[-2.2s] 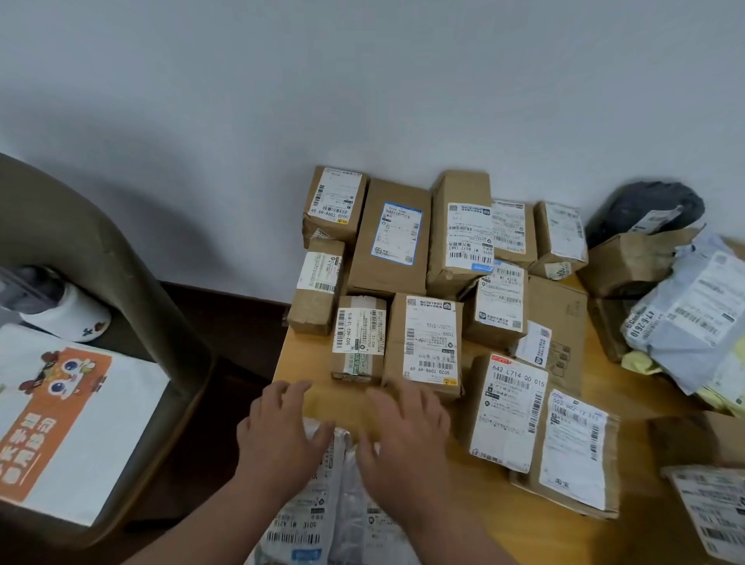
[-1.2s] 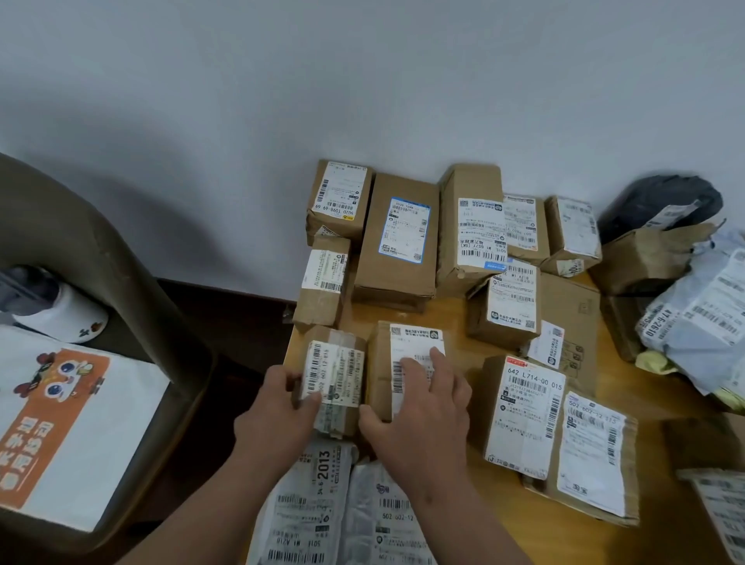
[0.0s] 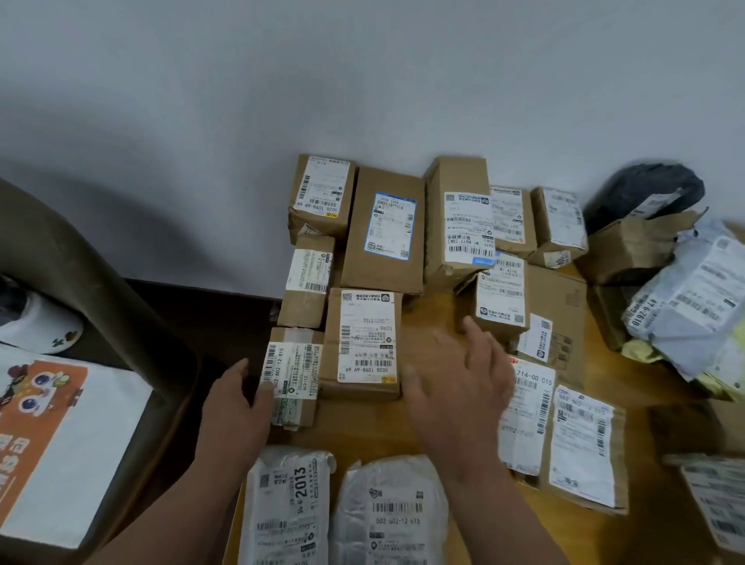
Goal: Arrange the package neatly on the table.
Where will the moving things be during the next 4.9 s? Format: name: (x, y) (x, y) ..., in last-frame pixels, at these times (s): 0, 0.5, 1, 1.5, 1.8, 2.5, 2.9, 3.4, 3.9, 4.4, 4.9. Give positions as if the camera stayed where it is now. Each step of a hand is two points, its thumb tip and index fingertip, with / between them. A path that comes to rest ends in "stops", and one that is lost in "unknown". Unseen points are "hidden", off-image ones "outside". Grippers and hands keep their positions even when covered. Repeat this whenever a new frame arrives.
box with red-cornered label: (524, 416) (455, 367) (433, 338) (428, 342) stops
worn box with red-printed tape: (584, 448) (584, 448) (584, 448) (575, 438) (524, 403) (488, 371) stops
small taped box labeled 507-P802: (712, 503) (712, 503) (712, 503) (712, 503) (712, 503) (712, 503) (712, 503) (667, 441) (663, 530) (641, 450) (619, 431)
HYNAUT cardboard box: hidden hidden hidden outside outside outside outside outside outside (640, 540) (634, 509)
left hand: (268, 383)/(246, 358) (362, 377)/(354, 334) (381, 389)/(373, 336) (421, 405)/(416, 361) (428, 416)/(425, 370) (441, 416)/(433, 358) (520, 427)/(514, 368) outside/(666, 476) outside/(665, 521) (596, 553)/(599, 529) (579, 526)/(590, 526)
right hand: (413, 368)/(432, 338) (431, 351)/(474, 303) (420, 348)/(449, 309) (527, 425)/(595, 389) (485, 403)/(545, 352) (485, 419)/(514, 355) (670, 413)/(697, 351) outside outside outside outside

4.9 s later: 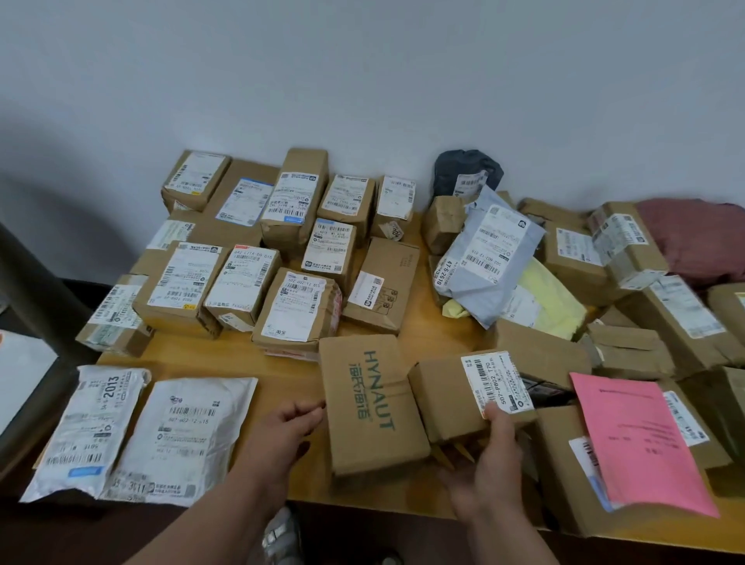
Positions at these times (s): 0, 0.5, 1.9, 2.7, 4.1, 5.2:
small taped box labeled 507-P802: (471, 394) (465, 423) (387, 421) (348, 412) (350, 393) hidden
HYNAUT cardboard box: (370, 403) (365, 434) (318, 430) (282, 415) (269, 350) hidden
taped box with red-marked label: (538, 359) (538, 359) (538, 359) (538, 359) (434, 358) (426, 357)
light blue-gray mailer bag: (489, 254) (489, 254) (489, 254) (489, 254) (489, 254) (543, 266)
left hand: (319, 414)/(327, 414) (346, 425)/(343, 437) (349, 462)/(309, 380) (308, 421)/(285, 381) (394, 317)/(410, 291) (427, 271)/(422, 262)
right hand: (482, 400)/(485, 406) (474, 421)/(478, 444) (360, 453)/(415, 387) (335, 458)/(373, 388) (420, 316)/(452, 293) (551, 265)/(555, 258)

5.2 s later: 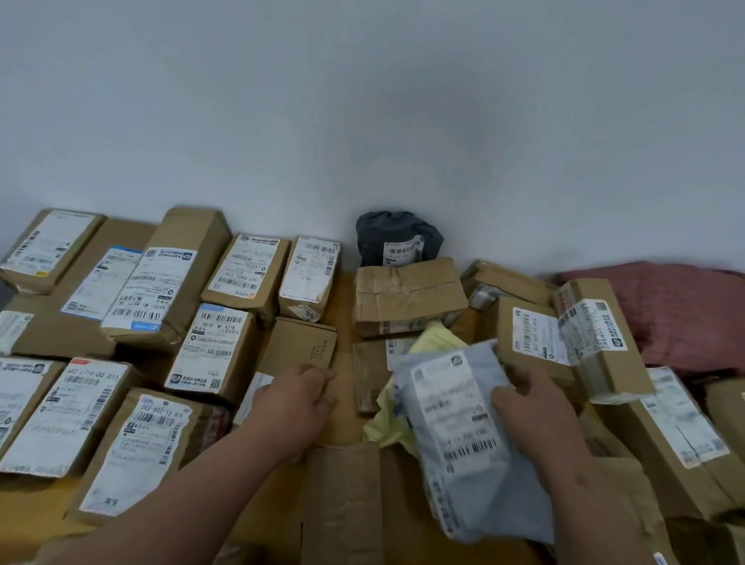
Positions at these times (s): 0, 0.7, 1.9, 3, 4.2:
light blue-gray mailer bag: (468, 437) (422, 486) stops
dark gray mailer bag: (398, 239) (390, 241) (320, 453) stops
taped box with orange-marked label: (409, 296) (390, 301) (401, 284) (372, 290) (372, 292)
flat box with small blue-edged label: (380, 370) (380, 370) (380, 370) (380, 370) (413, 377)
left hand: (334, 388)/(335, 365) (364, 327)/(362, 291) (355, 287)/(360, 265) (334, 323)/(324, 282) (357, 346)/(353, 306)
right hand: (496, 389)/(505, 369) (403, 245)/(410, 229) (418, 314)/(430, 257) (394, 293)/(380, 318) (446, 368)/(449, 372)

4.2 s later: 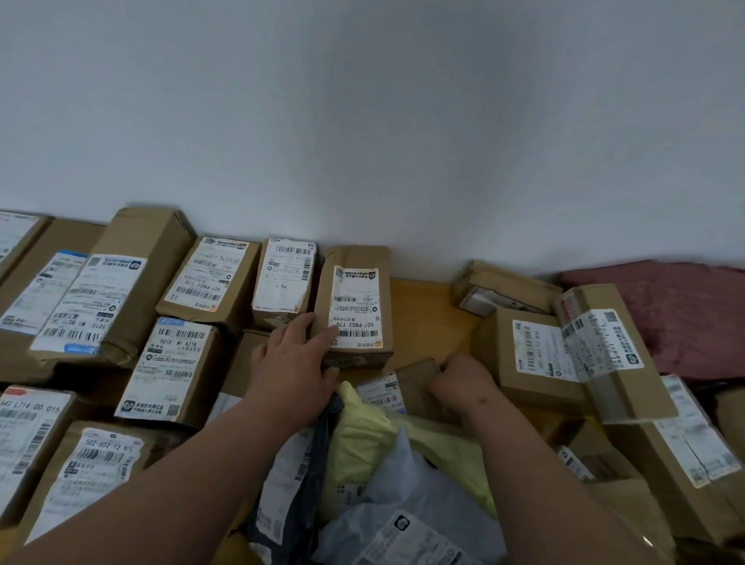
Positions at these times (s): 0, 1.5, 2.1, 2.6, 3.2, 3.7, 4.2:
flat box with small blue-edged label: (402, 393) (476, 293) (425, 332) (423, 328) (423, 328) hidden hidden
long narrow box with wraparound label: (612, 352) (612, 352) (612, 352) (612, 352) (558, 330) (422, 330) (422, 324)
left hand: (339, 362)/(335, 316) (343, 368)/(336, 319) (340, 364)/(331, 317) (349, 363)/(335, 311) (381, 370)/(377, 320) (380, 374)/(375, 320) (363, 378)/(353, 325)
right hand: (438, 382)/(441, 387) (524, 313)/(546, 302) (440, 368)/(457, 342) (435, 370)/(444, 347) (554, 343)/(576, 305) (414, 342)/(449, 307) (396, 364)/(456, 318)

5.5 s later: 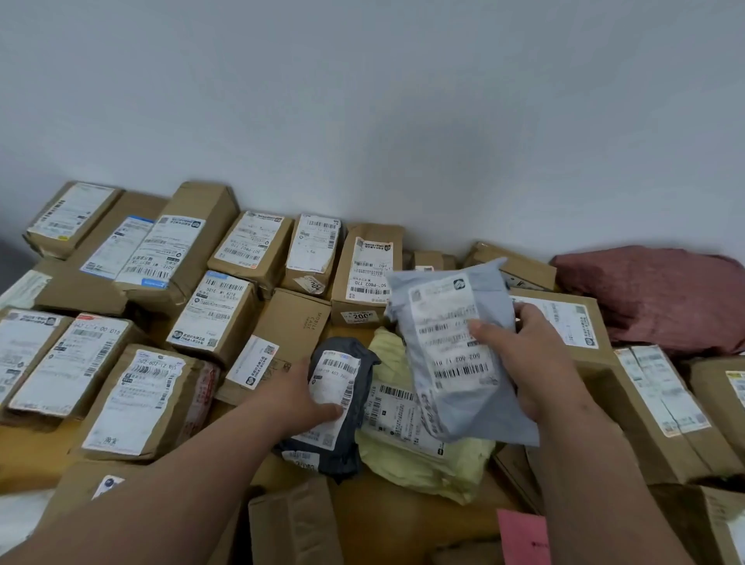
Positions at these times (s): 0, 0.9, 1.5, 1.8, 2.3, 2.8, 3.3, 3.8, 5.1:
small taped box labeled 507-P802: hidden hidden (203, 564) (203, 564) (203, 564) (203, 564) (205, 560) (255, 558) (240, 471)
taped box with red-marked label: (294, 524) (294, 524) (294, 524) (294, 524) (302, 551) (304, 540) outside outside outside
light blue-gray mailer bag: (460, 350) (493, 351) stops
dark gray mailer bag: (329, 402) (382, 380) (390, 408) (377, 420) (378, 460) stops
left hand: (347, 412)/(313, 363) (367, 360)/(366, 343) (315, 432)/(299, 408) (284, 424)/(276, 402) (209, 484)/(224, 455) (257, 534)/(264, 475) (202, 547)/(221, 484) (230, 512)/(243, 463) (237, 547)/(261, 439)
right hand: (465, 321)/(487, 312) (385, 374)/(406, 362) (405, 404)/(419, 377) (342, 459)/(374, 403) (295, 554)/(359, 473) (333, 539)/(346, 512) outside/(211, 529) outside/(280, 520) outside/(342, 534)

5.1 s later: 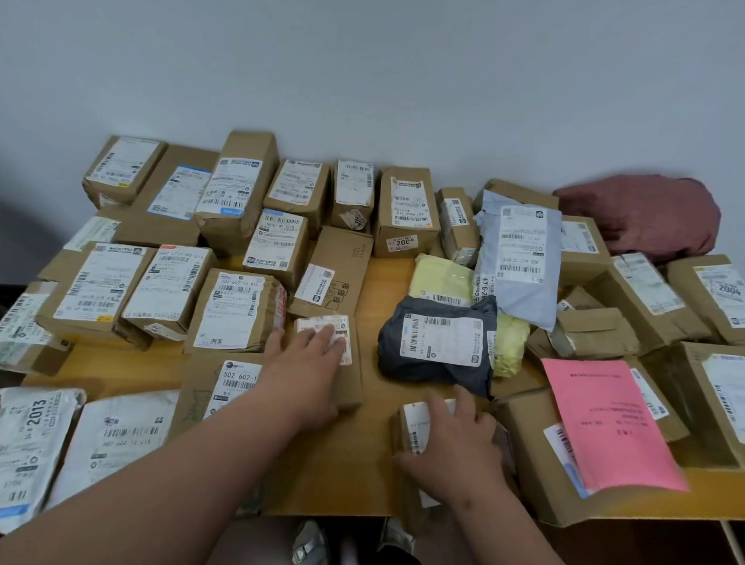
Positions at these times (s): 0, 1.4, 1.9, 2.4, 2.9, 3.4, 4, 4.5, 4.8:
taped box with red-marked label: (448, 454) (333, 438) stops
dark gray mailer bag: (439, 341) (439, 341) (439, 341) (439, 341) (439, 341) (431, 339) (438, 289) (404, 284) (399, 285)
pink padded envelope: (611, 423) (604, 421) (543, 405) (462, 432) (419, 450) (411, 417) (411, 417) (411, 417) (389, 416)
left hand: (344, 404)/(348, 327) (412, 361)/(411, 329) (464, 361)/(459, 338) (452, 357)/(450, 376) (409, 408)/(402, 392) (414, 342)/(393, 316) (398, 292)/(383, 271) (368, 291)/(361, 271) (329, 297)/(326, 274)
right hand: (396, 450)/(422, 392) (551, 380)/(579, 355) (570, 377)/(582, 334) (463, 397)/(460, 358) (432, 463)/(421, 427) (447, 345)/(456, 300) (453, 286)/(457, 284) (416, 329)/(413, 312) (383, 416)/(387, 362)

